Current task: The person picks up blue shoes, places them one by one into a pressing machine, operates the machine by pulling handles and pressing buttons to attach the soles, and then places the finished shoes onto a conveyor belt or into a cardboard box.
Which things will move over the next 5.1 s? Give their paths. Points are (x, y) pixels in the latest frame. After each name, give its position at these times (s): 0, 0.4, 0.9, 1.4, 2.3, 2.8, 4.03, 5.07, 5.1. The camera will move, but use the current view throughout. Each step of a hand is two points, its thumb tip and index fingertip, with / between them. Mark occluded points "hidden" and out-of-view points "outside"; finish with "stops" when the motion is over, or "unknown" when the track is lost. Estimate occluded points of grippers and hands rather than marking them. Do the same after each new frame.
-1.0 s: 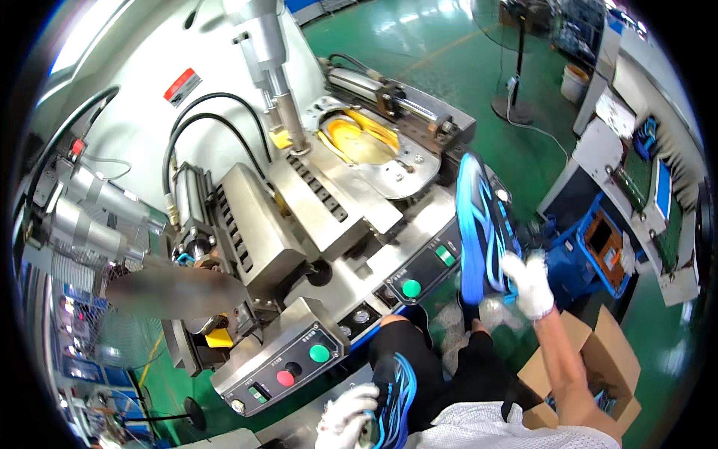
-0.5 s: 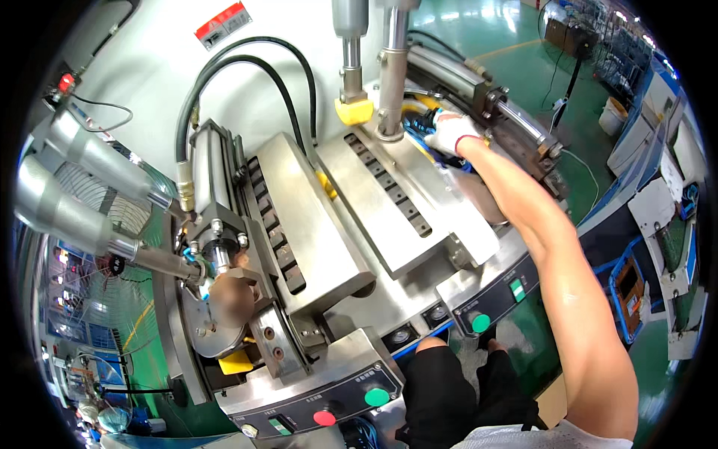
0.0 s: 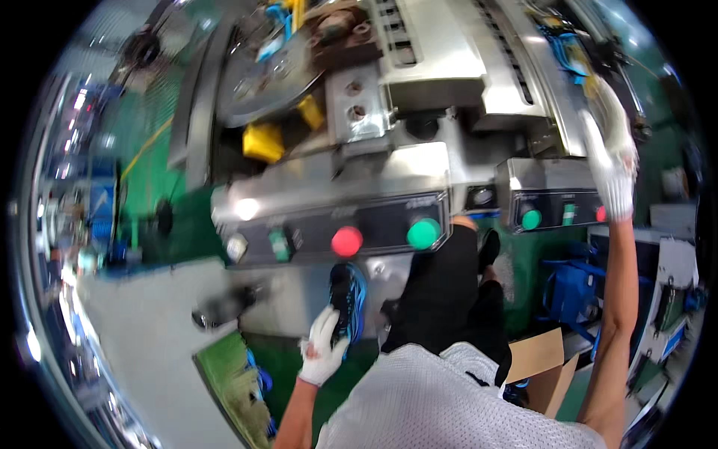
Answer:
blue and black sneaker: (347, 303) (350, 306) (384, 347) (561, 380) hidden hidden hidden hidden hidden
blue and black sneaker: hidden hidden hidden hidden hidden (256, 385) (346, 343) (476, 274) (474, 270)
blue and black sneaker: (275, 28) (275, 28) (275, 28) (275, 28) (275, 28) (275, 28) (275, 28) (225, 81) (218, 105)
left hand: (345, 341)/(336, 316) (348, 317)/(349, 311) (339, 309)/(356, 311) (548, 365)/(580, 352) (487, 348)/(496, 330) (347, 326)/(342, 319) (340, 341)/(334, 306) (226, 105)/(193, 90) (220, 136)/(187, 117)
right hand: (577, 118)/(592, 88) (513, 224)/(541, 185) (401, 389)/(407, 326) (553, 397)/(563, 378) (646, 365)/(649, 371) (507, 299)/(503, 280) (378, 330)/(344, 336) (482, 318)/(483, 286) (481, 314)/(483, 283)

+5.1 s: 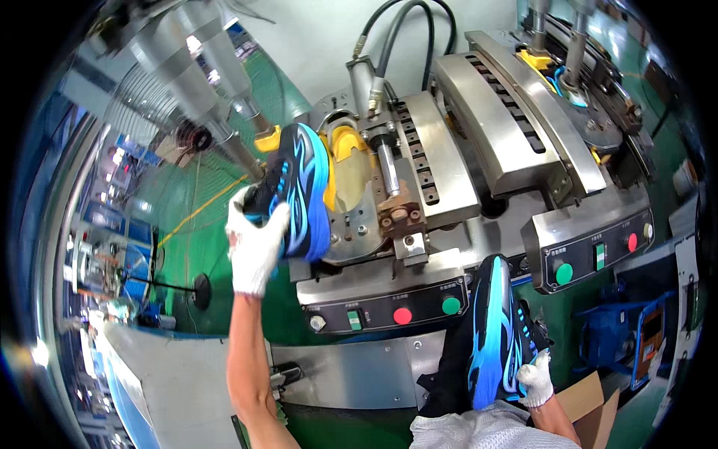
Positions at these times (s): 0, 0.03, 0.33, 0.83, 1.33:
blue and black sneaker: (501, 333) (499, 331) (416, 283) (358, 162) (312, 177)
blue and black sneaker: (294, 193) (294, 211) (330, 378) (345, 380) (337, 376)
left hand: (290, 209)/(259, 192) (287, 234)/(257, 215) (325, 396)/(303, 383) (354, 400)/(329, 389) (351, 389)/(324, 383)
right hand: (512, 371)/(511, 345) (511, 368)/(511, 342) (447, 308)/(450, 291) (349, 154)/(361, 141) (324, 202)/(334, 166)

